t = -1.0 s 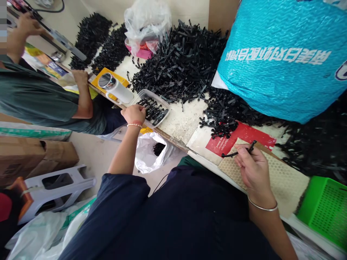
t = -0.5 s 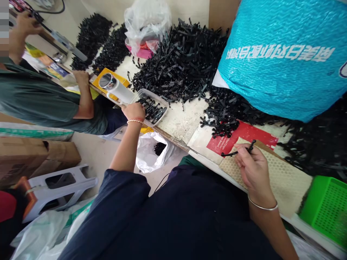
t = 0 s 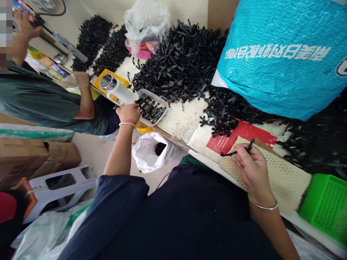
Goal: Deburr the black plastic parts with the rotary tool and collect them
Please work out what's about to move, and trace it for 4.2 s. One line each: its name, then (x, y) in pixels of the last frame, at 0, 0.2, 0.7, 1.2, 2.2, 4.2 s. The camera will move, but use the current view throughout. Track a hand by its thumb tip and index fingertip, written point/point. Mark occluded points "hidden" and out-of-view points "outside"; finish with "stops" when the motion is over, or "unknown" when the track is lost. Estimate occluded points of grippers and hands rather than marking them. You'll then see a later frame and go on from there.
curved black plastic hinge arm: (237, 152) (235, 151) (233, 151) (233, 151) (231, 152) (297, 154)
left hand: (137, 109)/(138, 107) (137, 112)/(140, 108) (141, 112)/(142, 110) (131, 106)/(133, 104) (136, 108)/(137, 103) (266, 159)/(264, 150)
right hand: (237, 147)/(236, 146) (234, 145)/(233, 145) (233, 147)/(233, 147) (233, 147)/(232, 146) (231, 147)/(230, 147) (308, 162)/(293, 148)

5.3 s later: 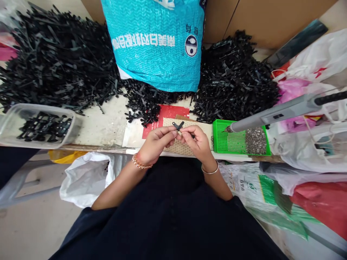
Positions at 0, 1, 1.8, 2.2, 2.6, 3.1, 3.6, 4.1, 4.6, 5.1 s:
curved black plastic hinge arm: (181, 130) (156, 137) (167, 137) (168, 138) (168, 132) (169, 134) (170, 134) (172, 140) (175, 138) (172, 136)
small black plastic cross link: hidden hidden hidden (172, 107) (172, 106) (171, 123) (171, 125) (168, 127) (175, 126) (172, 126)
left hand: (181, 133)/(179, 134) (156, 133)/(156, 140) (166, 133)/(165, 140) (168, 134)/(167, 139) (166, 129)/(166, 133) (167, 130)/(167, 133) (167, 129)/(166, 130) (168, 132)/(174, 133) (170, 133)/(174, 135) (174, 133)/(173, 140)
right hand: (182, 134)/(180, 132) (166, 105)/(162, 104) (170, 102)/(165, 100) (174, 112)/(169, 106) (164, 114)/(169, 108) (164, 116)/(163, 113) (166, 118)/(163, 114) (169, 121)/(165, 117) (175, 121)/(175, 118) (175, 128)/(174, 120)

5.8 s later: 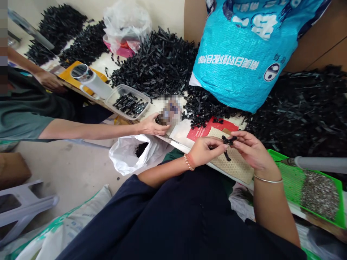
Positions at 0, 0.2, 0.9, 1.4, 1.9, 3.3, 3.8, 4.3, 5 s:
curved black plastic hinge arm: (226, 150) (227, 152) (224, 153) (225, 158) (224, 159) (225, 157) (224, 154) (221, 152) (221, 149)
small black plastic cross link: (229, 141) (229, 142) (232, 140) (231, 141) (230, 144) (233, 145) (231, 141) (228, 137) (225, 135)
left hand: (236, 150)/(225, 153) (237, 152)/(226, 154) (232, 154)/(226, 155) (234, 156)/(227, 158) (232, 158)/(228, 156) (233, 154)/(227, 153) (231, 149)/(227, 149) (227, 145)/(223, 147) (225, 143)/(223, 144)
right hand: (233, 143)/(232, 134) (233, 145)/(233, 136) (232, 145)/(233, 134) (231, 145)/(231, 136) (233, 145)/(230, 137) (234, 147)/(232, 138) (233, 145)/(233, 135) (227, 141)/(228, 132) (225, 138)/(226, 130)

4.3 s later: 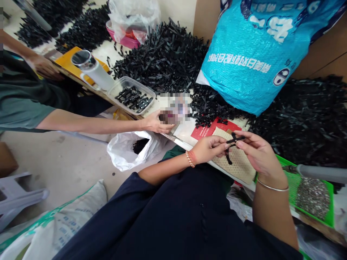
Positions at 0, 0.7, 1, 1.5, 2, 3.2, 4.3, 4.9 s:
curved black plastic hinge arm: (228, 152) (228, 150) (227, 148) (233, 152) (237, 152) (230, 141) (233, 143) (233, 143)
left hand: (235, 147)/(229, 148) (233, 144)/(229, 145) (233, 144)/(230, 144) (241, 147)/(234, 145) (241, 149)/(234, 144) (236, 145)/(226, 134) (237, 148)/(228, 137) (236, 148)/(228, 138)
right hand: (235, 142)/(235, 133) (232, 139)/(233, 131) (231, 138)/(232, 130) (235, 139)/(236, 129) (237, 141)/(241, 130) (235, 150)/(242, 143) (236, 152)/(233, 149) (236, 152)/(232, 149)

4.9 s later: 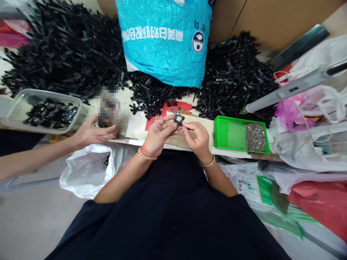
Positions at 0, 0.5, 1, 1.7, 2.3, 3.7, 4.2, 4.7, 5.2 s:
curved black plastic hinge arm: (178, 121) (179, 121) (178, 121) (177, 120) (178, 124) (171, 126) (180, 133) (183, 134) (180, 126)
small black plastic cross link: (177, 114) (177, 113) (177, 113) (174, 114) (178, 116) (171, 117) (181, 123) (184, 122) (180, 115)
left hand: (180, 126)/(174, 118) (180, 126)/(174, 118) (179, 127)/(174, 117) (181, 126)/(173, 118) (180, 127)/(175, 116) (173, 129)/(171, 138) (179, 135)/(177, 141) (189, 136)/(181, 138) (184, 124)/(179, 130)
right hand: (184, 129)/(180, 127) (183, 129)/(180, 127) (182, 129)/(179, 126) (182, 131)/(178, 128) (180, 120)/(180, 116) (171, 123)/(174, 120) (178, 129)/(181, 129) (183, 126)/(187, 127) (181, 118)/(183, 119)

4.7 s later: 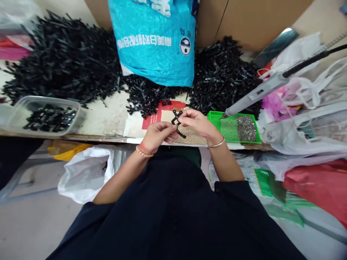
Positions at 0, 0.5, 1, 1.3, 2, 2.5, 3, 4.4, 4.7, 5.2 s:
curved black plastic hinge arm: (177, 126) (174, 121) (172, 117) (170, 116) (178, 119) (178, 120) (185, 117) (201, 122) stops
small black plastic cross link: (177, 116) (174, 111) (171, 112) (171, 112) (177, 114) (178, 116) (188, 116) (205, 121) stops
gray corded rotary tool: (256, 95) (256, 95) (256, 95) (256, 95) (256, 95) (256, 95) (256, 95) (255, 107) (254, 107) (269, 105)
left hand: (182, 126)/(176, 131) (177, 117)/(173, 124) (174, 115)/(166, 112) (175, 117)/(168, 120) (182, 119)/(176, 120) (184, 119)/(177, 121) (191, 115)/(184, 117) (209, 121)/(202, 122) stops
right hand: (177, 119)/(181, 121) (174, 113)/(177, 115) (173, 114)/(175, 114) (174, 119)/(175, 115) (179, 122)/(180, 116) (182, 124)/(184, 118) (235, 104)/(253, 95) (237, 105)/(234, 106) (235, 106)/(232, 106) (249, 101)/(247, 101)

